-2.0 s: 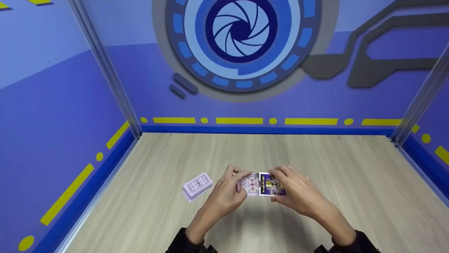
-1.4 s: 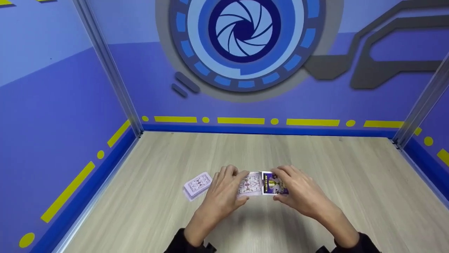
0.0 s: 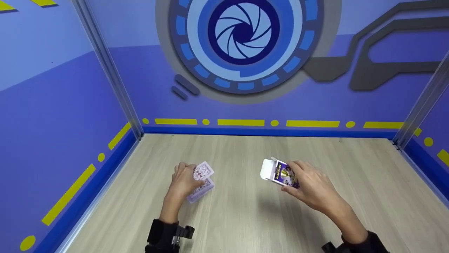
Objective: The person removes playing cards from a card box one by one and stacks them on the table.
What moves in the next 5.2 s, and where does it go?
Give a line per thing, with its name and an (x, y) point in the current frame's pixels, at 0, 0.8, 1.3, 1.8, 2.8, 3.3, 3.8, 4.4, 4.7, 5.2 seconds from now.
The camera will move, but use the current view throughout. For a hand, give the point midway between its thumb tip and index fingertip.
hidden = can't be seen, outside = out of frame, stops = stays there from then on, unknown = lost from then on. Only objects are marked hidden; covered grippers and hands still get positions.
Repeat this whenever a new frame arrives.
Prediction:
purple card box: (285, 175) (283, 176) (284, 177) (283, 177) (280, 181) (276, 186) stops
pink-backed playing card: (201, 173) (199, 182) stops
left hand: (203, 177) (201, 186) (201, 190) (201, 185) (255, 185) (259, 190) (259, 191) (257, 191) (252, 184) (256, 191)
right hand: (286, 179) (285, 181) (285, 181) (284, 181) (279, 186) (275, 190) stops

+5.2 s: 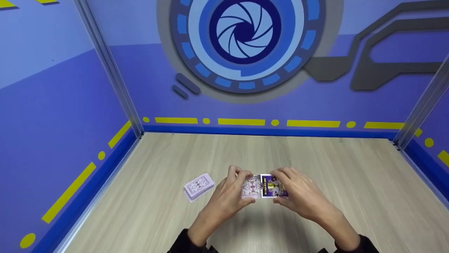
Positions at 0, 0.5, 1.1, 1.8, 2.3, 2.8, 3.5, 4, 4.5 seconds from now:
purple card box: (274, 186) (282, 178) (287, 174) (285, 175) (284, 178) (282, 180) (282, 180) (281, 179) (278, 181)
pink-backed playing card: (250, 186) (238, 178) (202, 165) (199, 176) (198, 180) (200, 182) stops
left hand: (256, 190) (241, 180) (204, 167) (201, 180) (201, 185) (203, 187) (203, 184) (218, 168) (253, 180)
right hand: (274, 189) (282, 182) (288, 179) (287, 180) (285, 182) (283, 184) (283, 184) (282, 183) (277, 186)

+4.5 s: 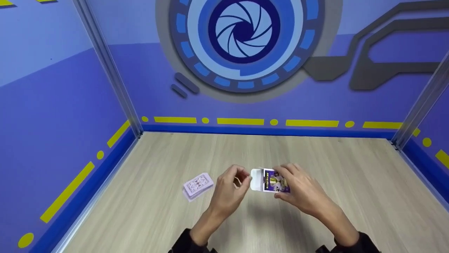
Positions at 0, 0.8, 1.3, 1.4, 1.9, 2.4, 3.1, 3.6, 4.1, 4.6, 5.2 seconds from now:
purple card box: (276, 181) (270, 186) (270, 187) (270, 185) (273, 184) (274, 183) (280, 176) stops
pink-backed playing card: hidden hidden (254, 187) (253, 185) (249, 183) (247, 183) (210, 161) (201, 165) (199, 172) (198, 179) (199, 182)
left hand: (252, 179) (256, 186) (255, 188) (254, 187) (250, 183) (249, 186) (213, 165) (203, 168) (200, 175) (202, 183) (203, 187)

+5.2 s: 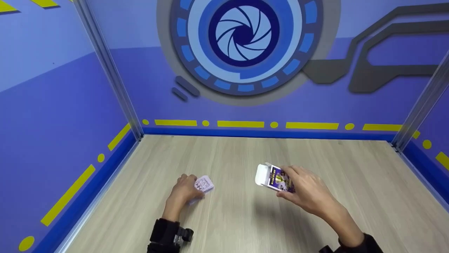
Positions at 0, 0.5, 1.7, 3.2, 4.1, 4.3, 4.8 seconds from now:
purple card box: (280, 179) (280, 180) (274, 186) (273, 186) (281, 176) stops
pink-backed playing card: hidden hidden hidden (249, 186) (210, 160) (203, 162) (199, 169)
left hand: (203, 190) (203, 189) (256, 189) (254, 190) (213, 163) (205, 164) (202, 173)
right hand: (281, 184) (281, 184) (274, 190) (273, 190) (281, 181) stops

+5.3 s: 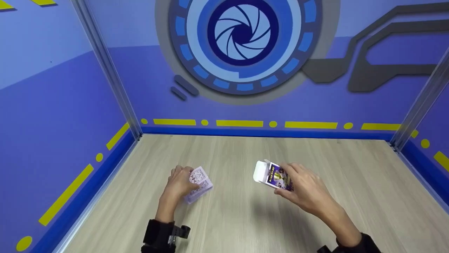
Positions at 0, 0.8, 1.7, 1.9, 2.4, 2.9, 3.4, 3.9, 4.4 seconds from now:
purple card box: (279, 177) (277, 179) (277, 180) (277, 179) (276, 182) (272, 186) (269, 192) (267, 194) (270, 190)
pink-backed playing card: (196, 177) (199, 183) stops
left hand: (199, 181) (202, 188) (203, 189) (200, 182) (228, 172) (254, 190) (251, 194) (254, 195) (251, 189)
right hand: (279, 182) (278, 184) (278, 185) (277, 184) (276, 185) (272, 190) (269, 196) (267, 197) (269, 194)

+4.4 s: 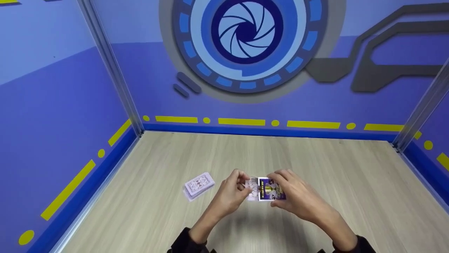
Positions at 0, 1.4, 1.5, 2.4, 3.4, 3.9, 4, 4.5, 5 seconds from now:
purple card box: (272, 189) (280, 178) (281, 177) (284, 175) (281, 179) stops
pink-backed playing card: (252, 189) (221, 167) (215, 165) (202, 168) (202, 178) (201, 181) stops
left hand: (253, 188) (224, 170) (218, 167) (205, 172) (207, 182) (205, 184) (205, 184) (205, 186) (207, 174)
right hand: (271, 193) (281, 182) (282, 182) (285, 180) (282, 184) stops

